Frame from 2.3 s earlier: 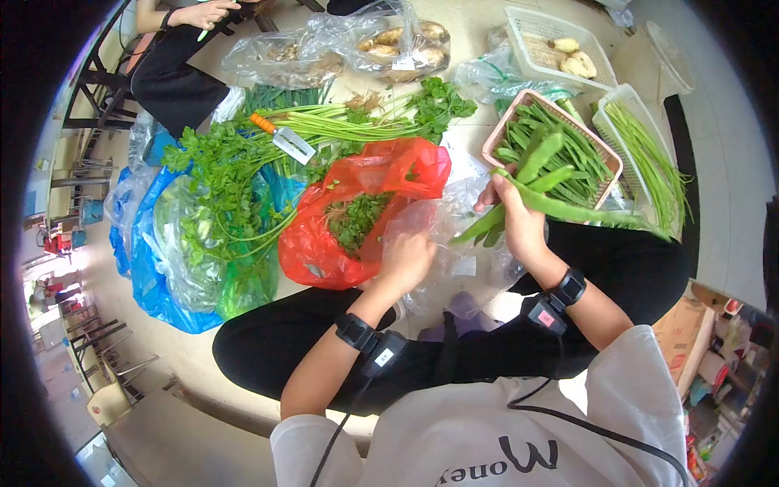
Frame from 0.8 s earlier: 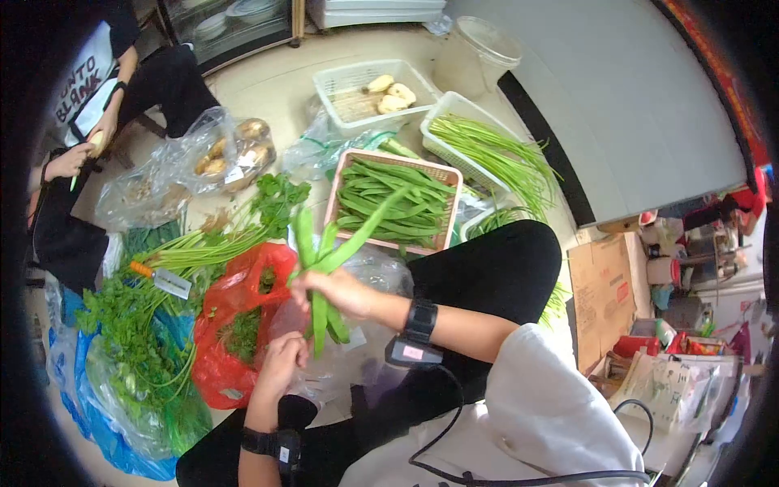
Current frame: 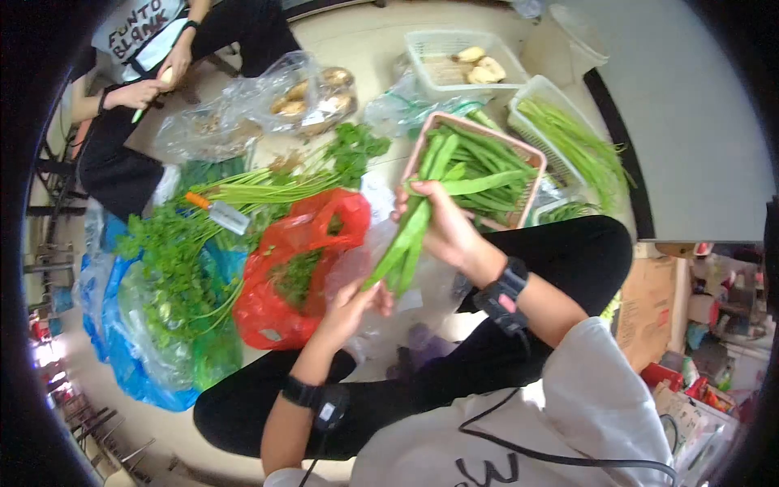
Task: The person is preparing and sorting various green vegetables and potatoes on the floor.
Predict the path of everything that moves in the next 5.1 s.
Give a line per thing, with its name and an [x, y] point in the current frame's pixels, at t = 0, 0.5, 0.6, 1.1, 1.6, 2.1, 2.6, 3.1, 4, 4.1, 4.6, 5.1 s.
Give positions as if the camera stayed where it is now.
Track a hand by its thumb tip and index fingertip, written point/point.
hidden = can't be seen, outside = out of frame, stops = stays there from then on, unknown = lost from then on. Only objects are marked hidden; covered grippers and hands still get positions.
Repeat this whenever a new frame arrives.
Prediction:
bunch of flat green beans: [422, 209] [428, 208] [436, 205] [418, 218] [413, 215] [403, 246] [430, 202] [422, 214] [410, 216] [420, 208] [390, 245] [368, 267]
left hand: [375, 283]/[386, 288] [385, 285]/[389, 297] [386, 286]/[387, 299] [358, 274]/[367, 267] [350, 284]/[352, 276] [378, 311]/[381, 307] [327, 280]/[321, 288] [375, 283]/[382, 281] [357, 281]/[363, 290] [342, 282]/[350, 293] [321, 264]/[320, 257] [300, 253]/[306, 253]
right hand: [413, 186]/[406, 187] [413, 187]/[407, 197] [416, 185]/[411, 195] [402, 217]/[397, 226] [417, 184]/[413, 188] [395, 204]/[405, 217] [442, 157]/[442, 173] [433, 174]/[432, 187] [396, 212]/[385, 207] [409, 205]/[395, 198] [378, 263]/[380, 269] [386, 287]/[388, 275]

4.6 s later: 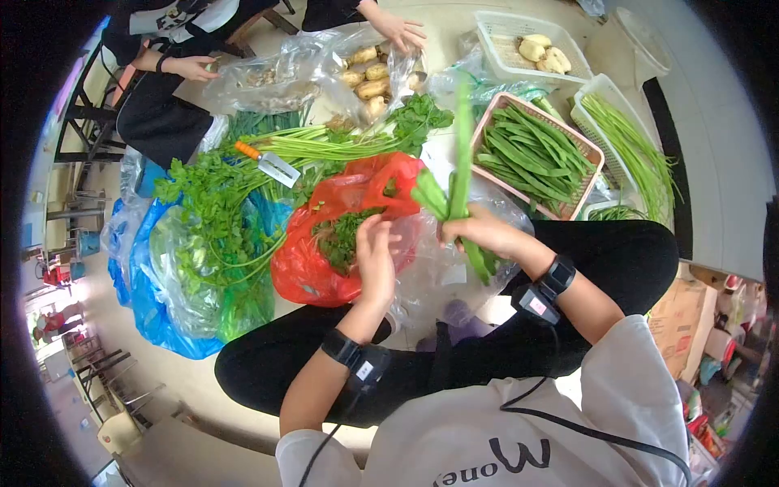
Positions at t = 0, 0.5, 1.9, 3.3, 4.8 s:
bunch of flat green beans: [458, 213] [428, 233] [502, 145] hidden hidden
left hand: [381, 223]/[380, 216] [364, 208]/[368, 209] [404, 237]/[402, 228] [416, 298]/[416, 292] [401, 270]/[397, 253]
right hand: [444, 229]/[443, 236] [444, 255]/[446, 245] [501, 160]/[509, 147] [464, 259]/[465, 254] [479, 246]/[473, 236]

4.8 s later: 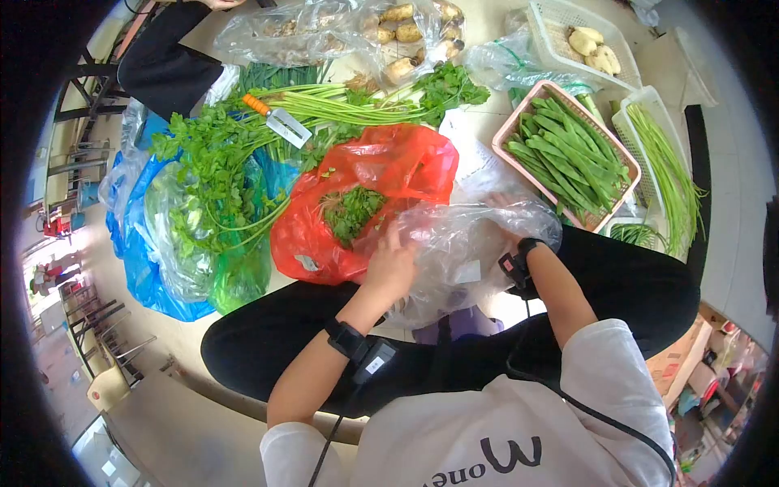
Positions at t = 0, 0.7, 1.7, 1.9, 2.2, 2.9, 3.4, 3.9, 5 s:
single flat green bean: hidden hidden [517, 178] [479, 211] [470, 240] [484, 251] [502, 257] [504, 267] [523, 288]
clear plastic bag: [460, 256] [451, 244] [456, 251] [481, 251] stops
left hand: [412, 261]/[410, 240] [415, 258]/[402, 225] [416, 269]/[410, 251] [439, 266]/[435, 239] [409, 223]/[412, 214] [445, 243]/[449, 252] [444, 256]/[443, 249] [446, 267]/[440, 265] [448, 270]/[443, 277]
right hand: [495, 239]/[490, 226] [473, 216]/[455, 199] [507, 208]/[507, 193] [477, 231]/[475, 225] [472, 250]/[471, 240] [458, 257]/[455, 248] [460, 261]/[458, 251] [458, 273]/[458, 262] [458, 282]/[466, 282]

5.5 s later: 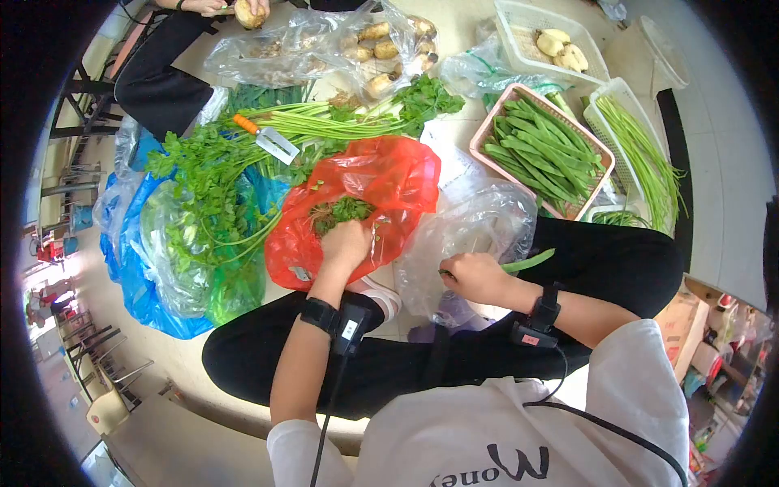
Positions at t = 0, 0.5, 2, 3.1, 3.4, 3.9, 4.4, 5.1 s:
single flat green bean: [506, 268] [510, 259] [423, 229] hidden hidden hidden hidden hidden
left hand: [365, 233]/[358, 236] [388, 231]/[399, 209] [342, 244]/[339, 241] [332, 226]/[328, 225] [333, 226]/[328, 226] [329, 223]/[325, 222] [324, 224]/[325, 223] [312, 220]/[313, 219]
right hand: [448, 276]/[454, 274] [447, 268]/[452, 266] [370, 233]/[376, 206] [378, 219]/[377, 206] [372, 221]/[373, 213] [358, 226]/[371, 220] [369, 227]/[372, 227] [341, 204]/[337, 210]

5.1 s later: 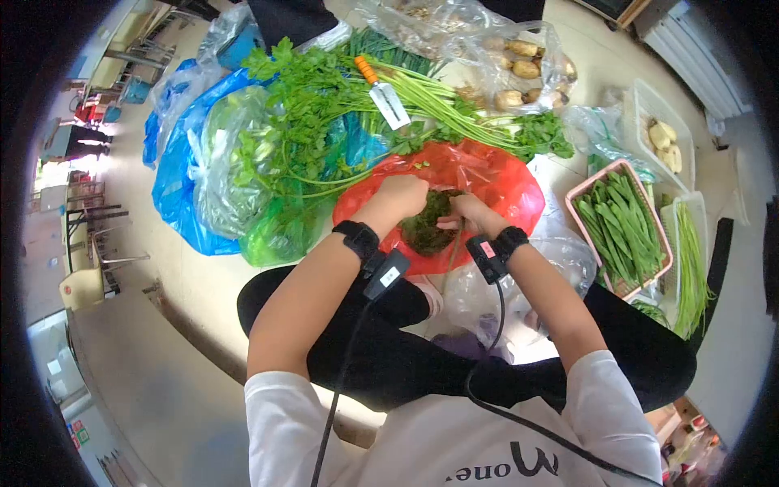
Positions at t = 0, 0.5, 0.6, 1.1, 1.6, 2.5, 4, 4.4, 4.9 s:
single flat green bean: hidden [555, 276] [560, 282] [565, 268] [567, 239] [580, 263] [600, 237] [643, 191] hidden
red plastic bag of trimmings: [438, 205] [444, 207] [452, 212] [458, 213] [458, 213] [458, 213] [463, 208] [469, 210] [468, 212]
left hand: [418, 198]/[415, 197] [501, 233]/[491, 226] [525, 247]/[514, 240] [525, 280]/[529, 288] [521, 252]/[529, 269] [519, 268]/[514, 265] [450, 224]/[443, 226] [472, 244]/[457, 236] [475, 253]/[459, 243]
right hand: [447, 195]/[438, 198] [547, 206]/[538, 218] [581, 212]/[574, 221] [599, 228]/[585, 227] [561, 240]/[549, 237] [534, 273]/[542, 269] [577, 239]/[575, 235] [631, 221]/[633, 223] [651, 255]/[652, 256]

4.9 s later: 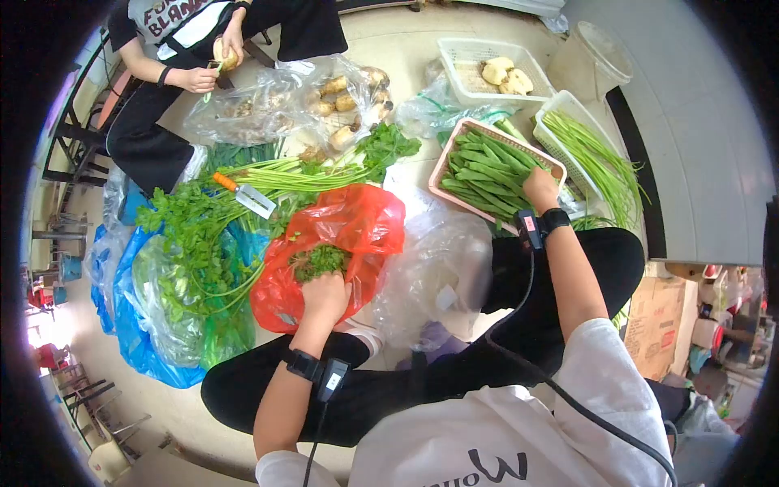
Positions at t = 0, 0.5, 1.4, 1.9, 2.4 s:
red plastic bag of trimmings: [327, 256] [323, 259] [325, 256] [307, 263] [277, 250]
left hand: [350, 284]/[335, 283] [348, 286]/[335, 284] [381, 333]/[385, 320] [339, 313]/[332, 302] [302, 298]/[294, 279]
right hand: [530, 179]/[533, 179] [480, 174]/[484, 166] [361, 227]/[358, 193] [305, 184]/[306, 182] [323, 199]/[323, 186]

